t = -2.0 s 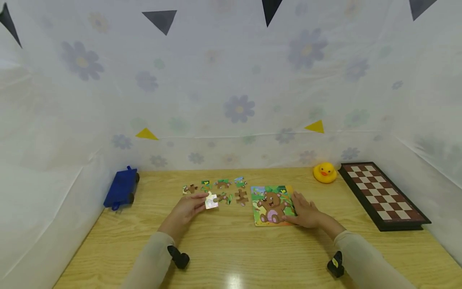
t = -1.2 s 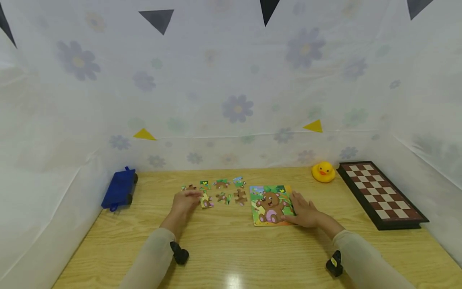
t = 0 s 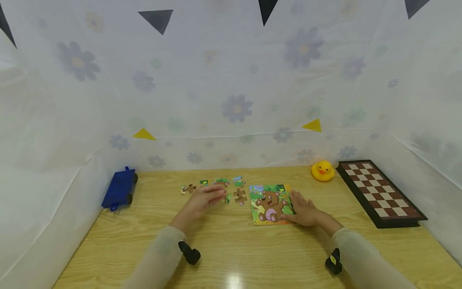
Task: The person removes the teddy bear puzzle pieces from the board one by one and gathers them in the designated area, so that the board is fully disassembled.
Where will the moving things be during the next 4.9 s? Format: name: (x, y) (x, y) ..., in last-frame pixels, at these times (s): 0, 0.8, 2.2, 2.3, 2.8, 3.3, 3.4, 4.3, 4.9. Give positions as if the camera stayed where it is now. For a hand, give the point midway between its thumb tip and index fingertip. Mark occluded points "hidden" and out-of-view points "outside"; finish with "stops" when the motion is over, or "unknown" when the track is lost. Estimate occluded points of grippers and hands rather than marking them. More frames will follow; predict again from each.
left hand: (226, 189) (265, 206) (263, 208) (263, 208) (266, 211) (266, 212) (266, 213) (274, 210) (276, 211)

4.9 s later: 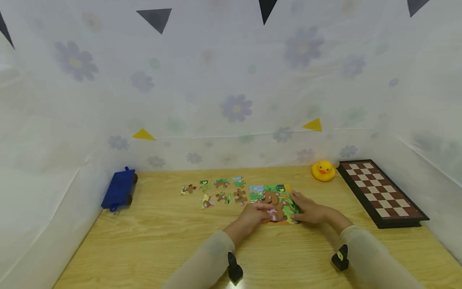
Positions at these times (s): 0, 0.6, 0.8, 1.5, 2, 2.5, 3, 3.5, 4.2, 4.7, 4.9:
pink and brown puzzle piece: (276, 213) (277, 213) (276, 213) (274, 212) (261, 212) (242, 208) (209, 202) (195, 201) (189, 201) stops
left hand: (276, 211) (276, 211) (276, 211) (272, 209) (258, 209) (238, 206) (206, 200) (192, 201) (184, 199) stops

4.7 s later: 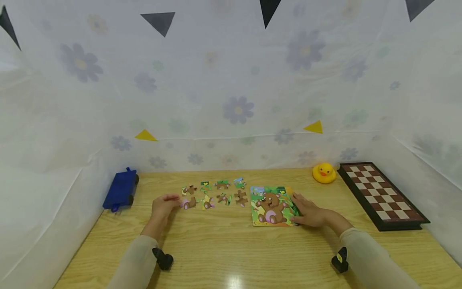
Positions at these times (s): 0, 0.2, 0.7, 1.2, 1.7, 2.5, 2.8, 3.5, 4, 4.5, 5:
left hand: (182, 200) (183, 198) (193, 193) (215, 197) (251, 206) (280, 208) (282, 209) (283, 208) (283, 207) stops

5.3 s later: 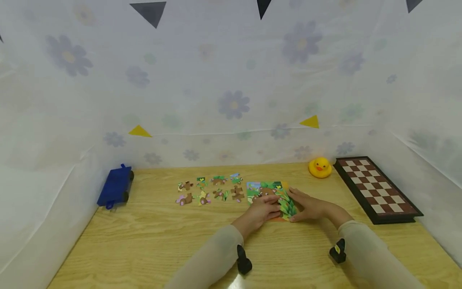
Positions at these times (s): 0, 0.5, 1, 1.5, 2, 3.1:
green leafy corner puzzle piece: (287, 209) (288, 209) (288, 209) (282, 207) (257, 204) (224, 209)
left hand: (282, 201) (285, 205) (285, 204) (278, 202) (254, 200) (223, 207)

